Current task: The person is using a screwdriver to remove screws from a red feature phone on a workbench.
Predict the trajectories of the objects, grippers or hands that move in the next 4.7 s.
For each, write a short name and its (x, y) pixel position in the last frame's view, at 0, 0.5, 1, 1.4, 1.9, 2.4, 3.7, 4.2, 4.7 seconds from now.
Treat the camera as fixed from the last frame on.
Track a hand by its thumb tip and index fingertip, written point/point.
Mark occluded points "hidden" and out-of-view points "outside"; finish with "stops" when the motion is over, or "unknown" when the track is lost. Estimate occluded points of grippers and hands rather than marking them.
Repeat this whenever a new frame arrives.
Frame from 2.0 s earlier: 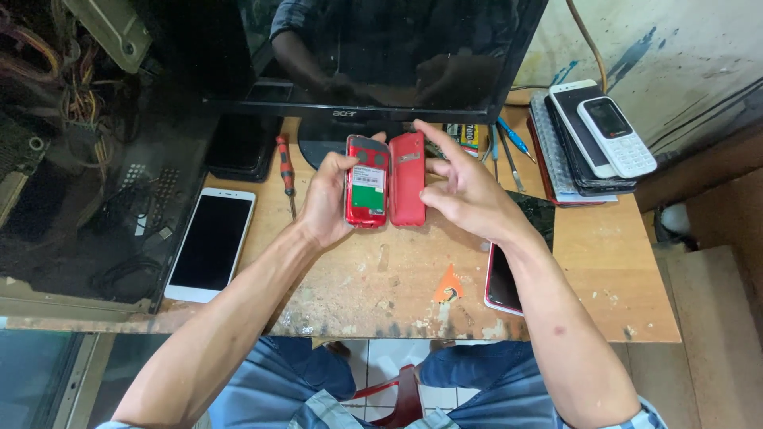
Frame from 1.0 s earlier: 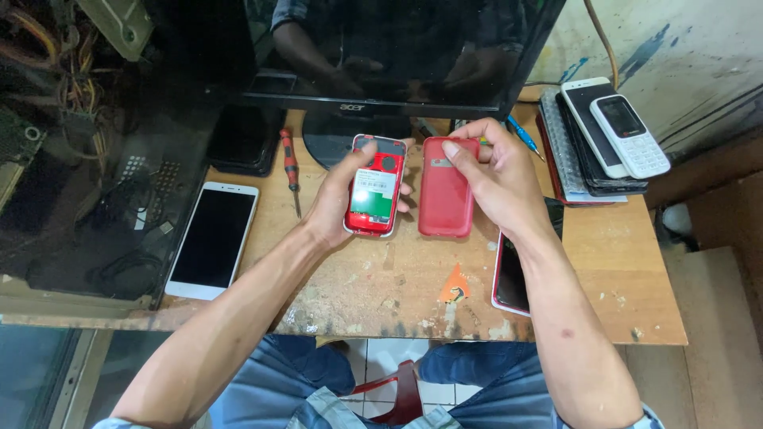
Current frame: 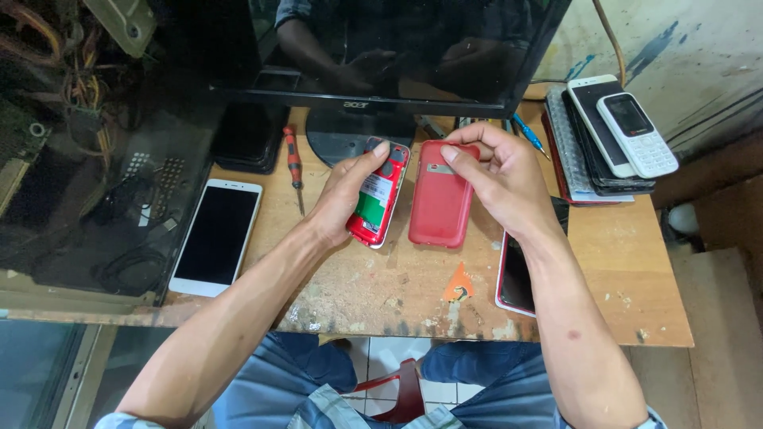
red feature phone: (378, 194) (382, 187) (385, 186) (385, 185) (388, 180) (388, 181) (405, 201) (398, 200) (391, 193)
red phone back cover: (442, 195) (438, 196) (439, 199) (445, 203) (446, 220) stops
left hand: (390, 146)/(384, 172) (390, 139)/(400, 160) (391, 136)/(408, 154) (385, 135)/(404, 148) (358, 135)/(406, 110) (355, 133)/(414, 121) (391, 146)/(441, 203) (381, 141)/(437, 134) (365, 135)/(428, 146)
right hand: (447, 155)/(442, 141) (441, 158)/(437, 142) (440, 160)/(432, 147) (438, 172)/(430, 162) (429, 166)/(427, 163) (423, 167)/(420, 157) (426, 160)/(412, 150) (423, 167)/(414, 151) (442, 188)/(433, 178)

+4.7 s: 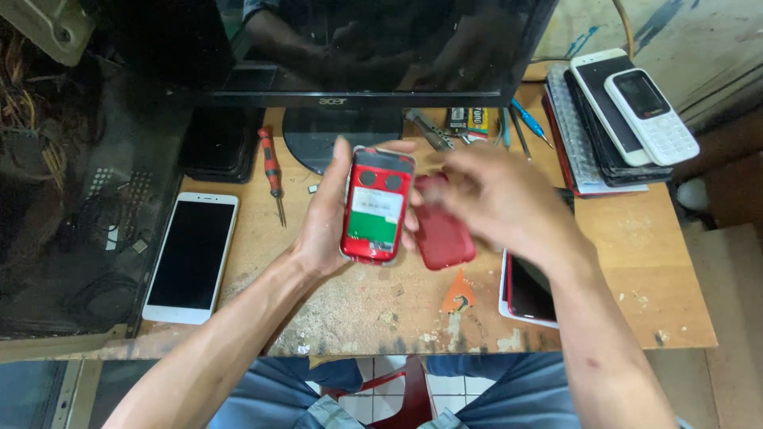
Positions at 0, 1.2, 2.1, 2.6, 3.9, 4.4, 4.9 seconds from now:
red feature phone: (376, 206) (390, 235) (387, 244) stops
grey screwdriver: (432, 133) (432, 133) (427, 152) (426, 137) (430, 154) (424, 152) (415, 159)
left hand: (339, 144)/(415, 149) (391, 220)/(388, 184) (388, 225)/(385, 190) (397, 232)/(396, 194) (400, 232)/(403, 201) (406, 222)/(412, 194) (409, 200)/(415, 198)
right hand: (434, 194)/(424, 182) (504, 140)/(497, 138) (451, 172)/(446, 152) (420, 174)/(441, 135) (415, 186)/(442, 166) (414, 186)/(431, 169) (414, 187)/(419, 178)

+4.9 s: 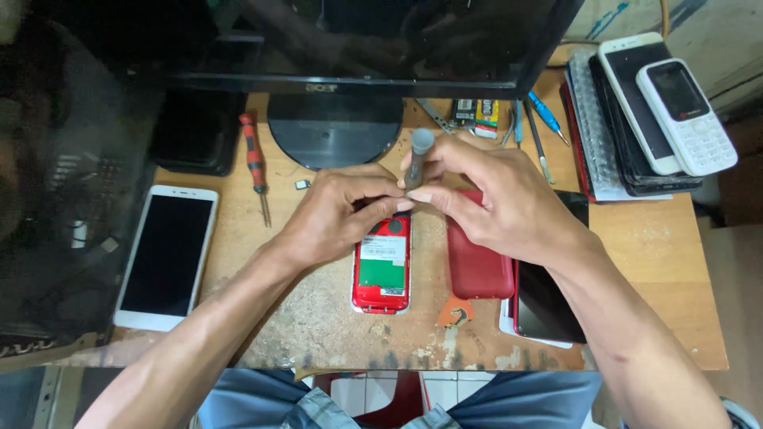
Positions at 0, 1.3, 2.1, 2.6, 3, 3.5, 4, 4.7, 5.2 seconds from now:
grey screwdriver: (416, 164) (423, 161) (428, 159) (428, 160) (429, 160) (418, 163) (426, 154) (424, 148) (421, 151)
left hand: (407, 205)/(414, 201) (409, 206)/(419, 193) (412, 208)/(420, 199) (414, 205)/(419, 202) (409, 203)/(416, 195) (405, 201)/(420, 176) (411, 203)/(418, 194) (413, 199)/(420, 182) (301, 141)/(309, 140)
right hand: (413, 193)/(419, 182) (420, 188)/(418, 157) (406, 182)/(422, 166) (401, 185)/(415, 163) (427, 181)/(415, 156) (407, 189)/(405, 166) (399, 182)/(415, 155) (414, 174)/(415, 131) (432, 166)/(411, 126)

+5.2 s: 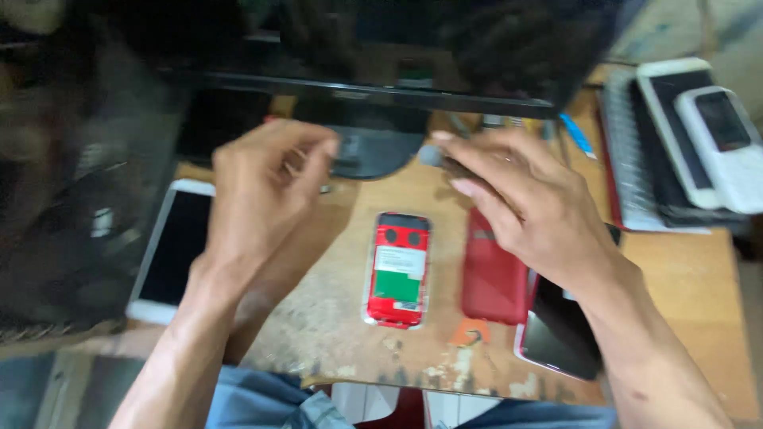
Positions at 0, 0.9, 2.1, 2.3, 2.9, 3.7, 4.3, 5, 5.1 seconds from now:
red feature phone: (398, 269) (398, 269) (396, 222) (396, 222) (397, 229) (406, 237) (407, 243) stops
red and black screwdriver: (271, 122) (429, 195) (536, 193) (522, 196) (499, 193) (529, 177) (480, 197) (459, 217) (460, 217)
left hand: (329, 146)/(337, 145) (403, 240)/(407, 226) (404, 215)/(422, 167) (407, 210)/(422, 167) (407, 213)/(424, 171) (426, 226)/(425, 182) (430, 228)/(432, 189) stops
right hand: (462, 182)/(445, 140) (416, 221)/(409, 204) (502, 201)/(527, 177) (487, 204)/(519, 182) (465, 202)/(497, 180) (500, 183)/(532, 155) (454, 202)/(483, 181) (429, 235)/(471, 204) (430, 235)/(476, 204)

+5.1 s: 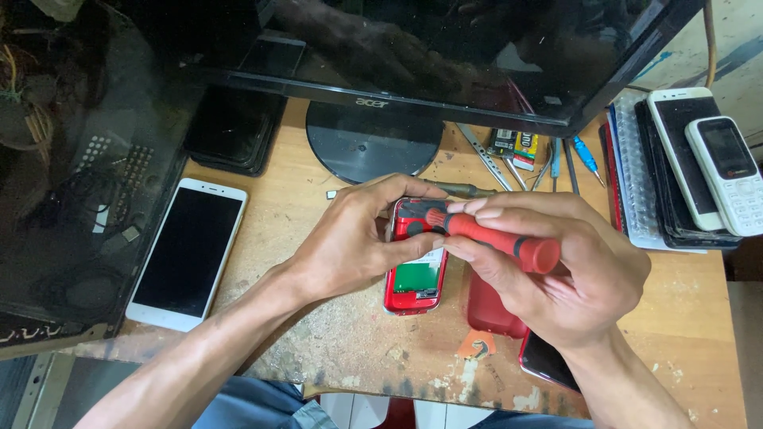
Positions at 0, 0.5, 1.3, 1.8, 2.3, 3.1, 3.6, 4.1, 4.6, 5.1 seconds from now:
red feature phone: (416, 256) (413, 258) (417, 265) (415, 262) (410, 274) (409, 274) (409, 274) (399, 274) (409, 275) (415, 273)
grey screwdriver: (455, 188) (455, 188) (455, 188) (455, 188) (455, 188) (455, 188) (499, 222) (417, 290) (441, 277) (435, 295)
red and black screwdriver: (489, 235) (479, 232) (589, 127) (509, 166) (458, 178) (315, 176) stops
left hand: (441, 242)/(441, 201) (439, 240)/(441, 203) (437, 244)/(439, 206) (432, 248)/(436, 210) (429, 258)/(434, 219) (325, 215)/(296, 226) (379, 321)/(423, 273) (380, 353)/(408, 269) (408, 319)/(424, 298) (414, 329)/(416, 310)
right hand: (449, 250)/(499, 222) (443, 244)/(475, 214) (569, 138)/(632, 80) (501, 177)/(521, 123) (453, 200)/(470, 160) (467, 201)/(471, 184) (484, 241)/(486, 216) (402, 311)/(402, 288) (424, 302)/(429, 279) (428, 310)/(448, 298)

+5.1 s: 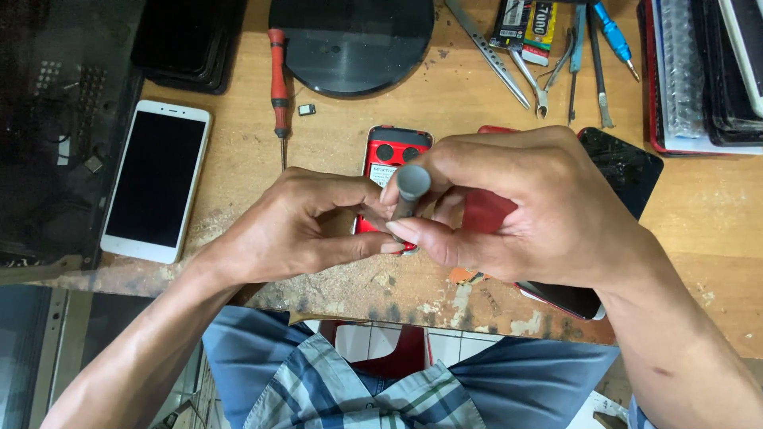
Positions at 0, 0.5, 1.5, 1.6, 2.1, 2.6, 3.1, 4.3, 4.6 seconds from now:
red feature phone: (392, 188) (394, 197) (392, 159) (392, 156) (394, 159) (389, 164) stops
grey screwdriver: (405, 205) (421, 216) (422, 156) (427, 156) (430, 157) (427, 164) (426, 169) (412, 177) (413, 164)
left hand: (393, 251)/(395, 230) (406, 257)/(404, 244) (403, 215)/(420, 199) (405, 211)/(418, 197) (406, 209)/(413, 203) (402, 210)/(417, 207) (402, 213)/(415, 210) (405, 224)/(421, 215) (405, 228)/(421, 219)
right hand: (398, 222)/(422, 208) (401, 243)/(411, 215) (411, 185)/(407, 157) (416, 185)/(412, 151) (406, 192)/(447, 165) (404, 203)/(429, 171) (399, 210)/(417, 181) (407, 205)/(383, 139) (388, 204)/(387, 169)

